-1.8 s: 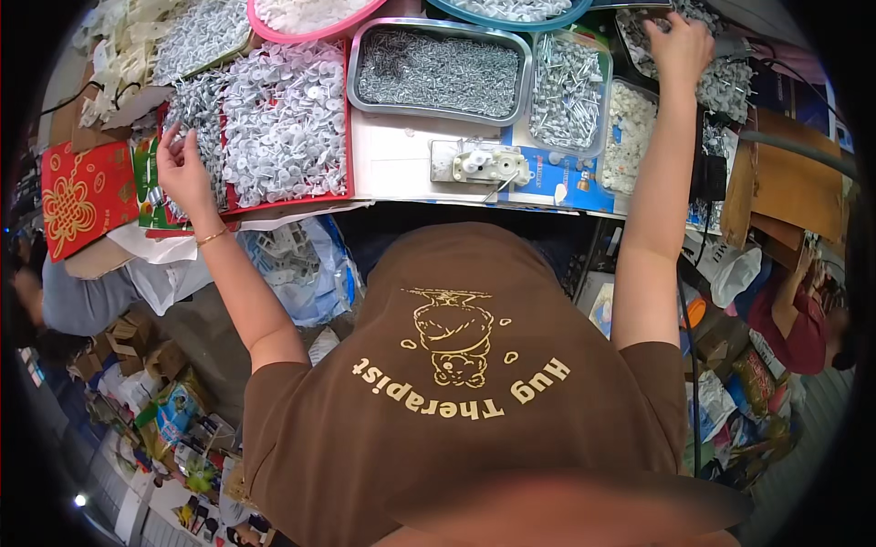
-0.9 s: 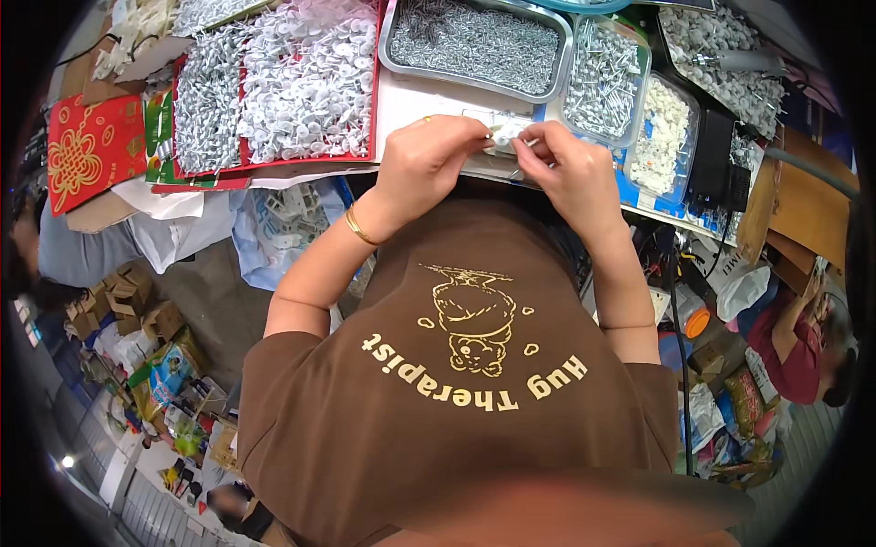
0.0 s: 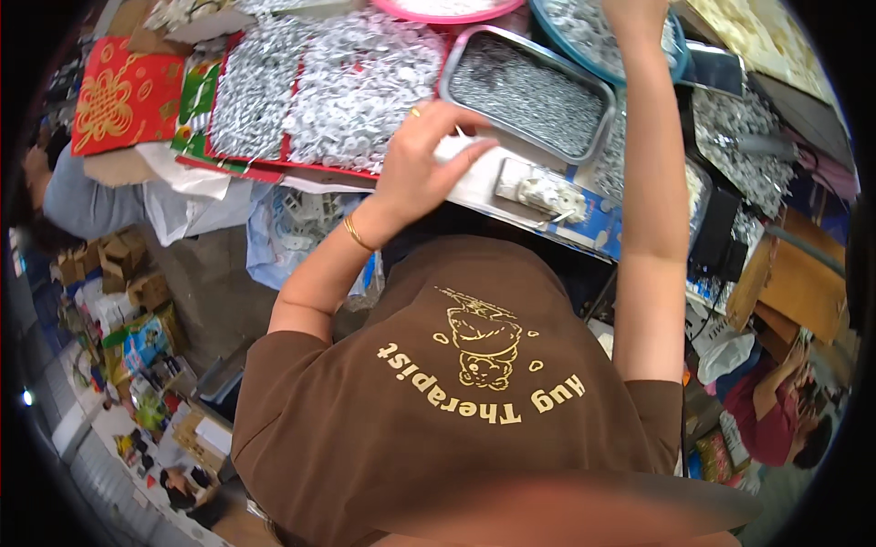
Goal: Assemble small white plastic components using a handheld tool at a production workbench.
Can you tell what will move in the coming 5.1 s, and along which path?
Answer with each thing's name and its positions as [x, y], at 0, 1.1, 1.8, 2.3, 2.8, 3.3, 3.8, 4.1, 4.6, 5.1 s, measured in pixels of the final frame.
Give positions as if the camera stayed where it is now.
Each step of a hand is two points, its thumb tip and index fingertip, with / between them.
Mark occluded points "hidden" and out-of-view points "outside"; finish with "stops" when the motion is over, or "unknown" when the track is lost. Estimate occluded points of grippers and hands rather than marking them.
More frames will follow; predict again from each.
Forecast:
white perforated gearbox cover: hidden [651, 65] [650, 206] [582, 195] [545, 192] [552, 194] stops
left hand: [487, 146]/[481, 123] [407, 81]/[394, 54] [564, 212]/[580, 188] [518, 198]/[521, 174] [512, 205]/[520, 167] [531, 212]/[536, 177] [528, 212]/[538, 175] [538, 217]/[557, 181] [518, 201]/[540, 178] [521, 196]/[540, 176]
right hand: outside [672, 77]/[666, 64] [662, 210]/[655, 188] [576, 208]/[597, 185] [550, 212]/[558, 182] [572, 219]/[579, 185] [578, 217]/[578, 184] [570, 216]/[576, 184] [563, 209]/[575, 187] [564, 207]/[571, 179]

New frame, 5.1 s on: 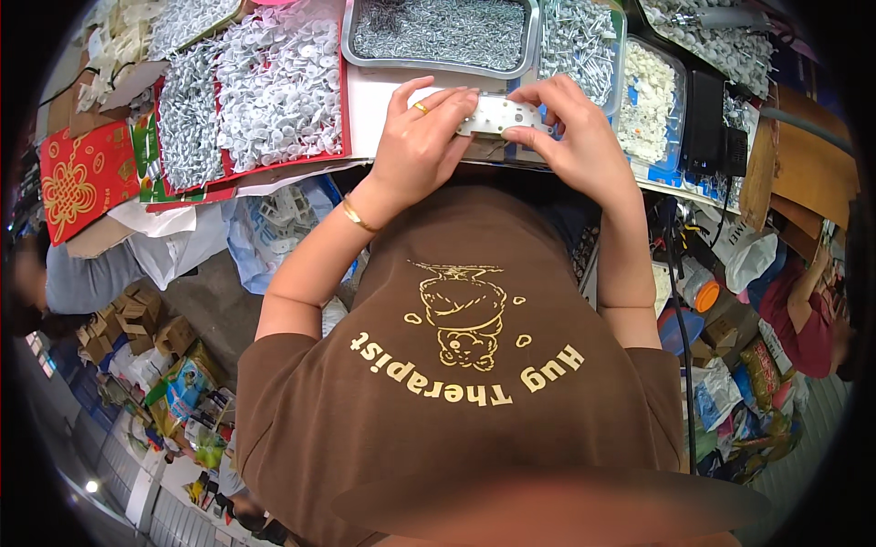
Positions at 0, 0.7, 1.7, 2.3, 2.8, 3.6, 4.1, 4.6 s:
left hand: [467, 132]/[476, 104] [466, 135]/[471, 108] [468, 128]/[469, 88] [441, 39]/[433, 37] [443, 31]/[440, 29] [452, 113]/[454, 109] [457, 136]/[459, 130] [513, 144]/[497, 133]
right hand: [516, 129]/[515, 98] [502, 177]/[515, 150] [641, 91]/[650, 93] [537, 144]/[543, 133] [499, 37]/[506, 32] [493, 46]/[503, 41] [501, 45]/[507, 39] [530, 87]/[526, 77]

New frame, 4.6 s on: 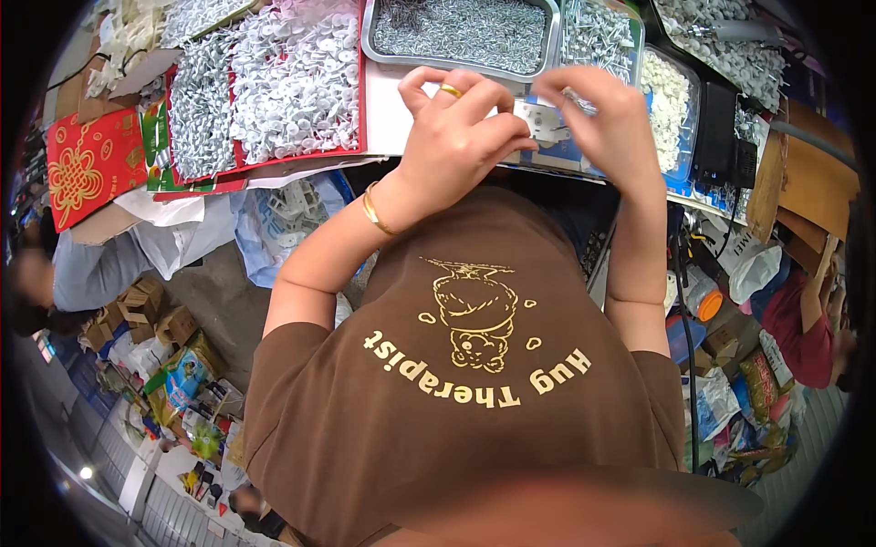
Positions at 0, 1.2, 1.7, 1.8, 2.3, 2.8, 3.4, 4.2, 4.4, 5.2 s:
gray electric screwdriver: [750, 30] [750, 30] [764, 37] [765, 36] [775, 73] [712, 97] [743, 145] [736, 169] [727, 164] [726, 153]
left hand: [530, 146]/[514, 135] [518, 86]/[515, 84] [514, 110]/[507, 105] [513, 109]/[509, 102] [511, 78]/[513, 75] [508, 83]/[504, 83] [543, 133]/[546, 116] [554, 162]/[549, 131] [545, 146]/[555, 108] [545, 142]/[550, 106]
right hand: [548, 91]/[544, 81] [600, 60]/[599, 57] [734, 16]/[772, 48] [737, 14]/[775, 45] unknown

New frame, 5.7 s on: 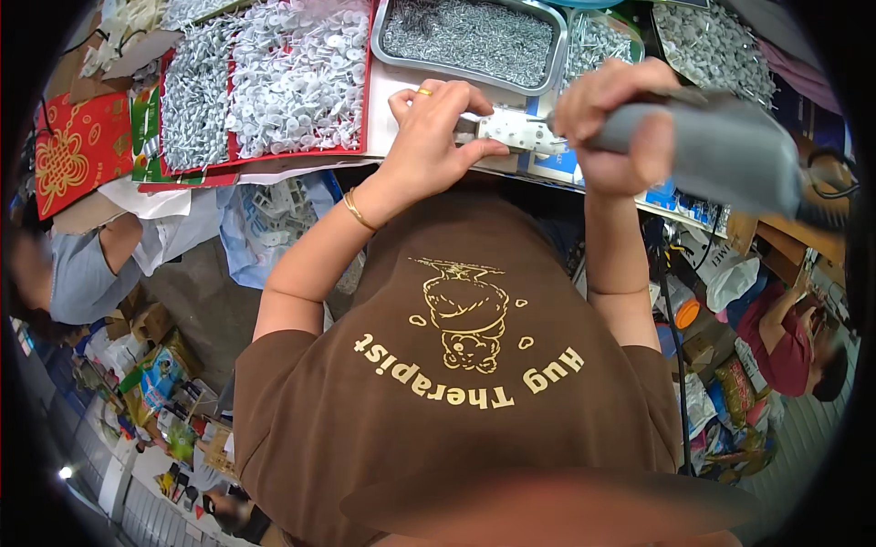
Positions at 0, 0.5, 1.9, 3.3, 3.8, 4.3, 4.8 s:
gray electric screwdriver: [698, 144] [627, 117] [797, 115] [746, 61] stops
white perforated gearbox cover: [517, 131] [493, 138] [519, 140] hidden hidden hidden hidden
white plastic gearbox base: hidden hidden hidden hidden [520, 126] [534, 138] [533, 140]
thin metal axle: hidden hidden hidden hidden [604, 106] [573, 125] hidden
left hand: [500, 150]/[484, 115] [507, 154]/[493, 116] [479, 154]/[495, 120] outside [469, 147]/[487, 120] [487, 154]/[498, 133] [503, 149]/[497, 135]
right hand: [650, 115]/[598, 92] [542, 128]/[507, 103] [796, 92]/[794, 105] [742, 112]/[737, 98] [607, 102]/[596, 86] [577, 127]/[562, 114] [513, 189]/[515, 179]

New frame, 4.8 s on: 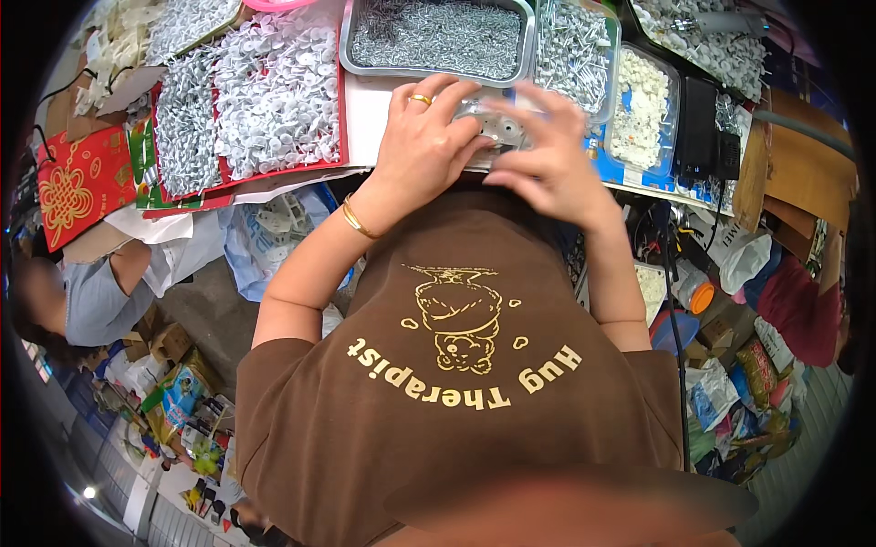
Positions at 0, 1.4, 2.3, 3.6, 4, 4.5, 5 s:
small white gear on a pin: hidden hidden hidden [558, 48] [471, 63] [452, 80] hidden
left hand: [483, 142]/[474, 129] [251, 70]/[249, 65] [487, 129]/[485, 125] outside [429, 73]/[440, 65] [416, 75]/[426, 70] [485, 132]/[471, 125]
right hand: [497, 181]/[498, 171] [516, 126]/[522, 119] outside [569, 51]/[566, 41] [482, 56]/[480, 57] [466, 24]/[466, 10] [464, 18]/[475, 14]

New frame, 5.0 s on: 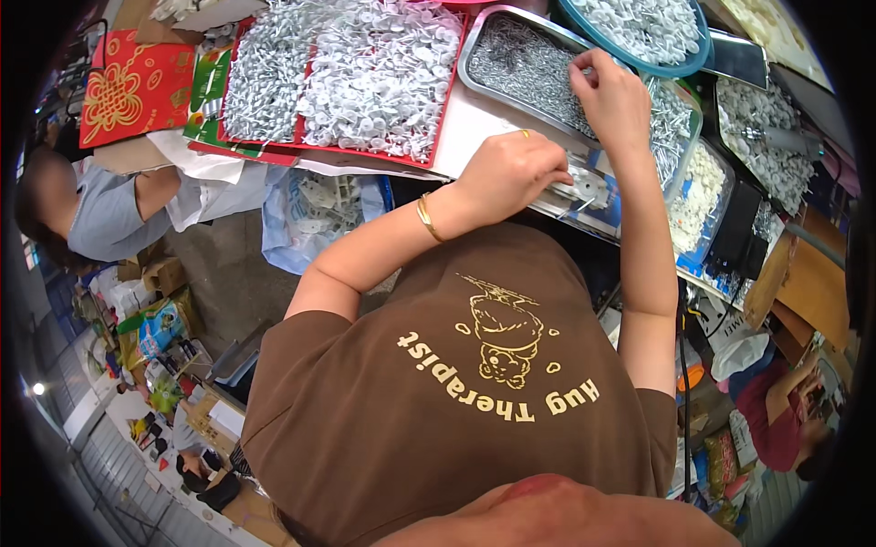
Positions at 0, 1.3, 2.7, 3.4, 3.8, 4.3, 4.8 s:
left hand: [566, 181]/[556, 171] outside [541, 195]/[545, 187] [281, 81]/[269, 73] [299, 76]/[292, 75] [294, 62]/[275, 71] [274, 70]/[261, 65]
right hand: [573, 68]/[583, 68] [615, 130]/[619, 125] [566, 181]/[564, 162] [733, 127]/[742, 119] [729, 119]/[733, 108] [744, 153]/[750, 141] [607, 194]/[609, 186]

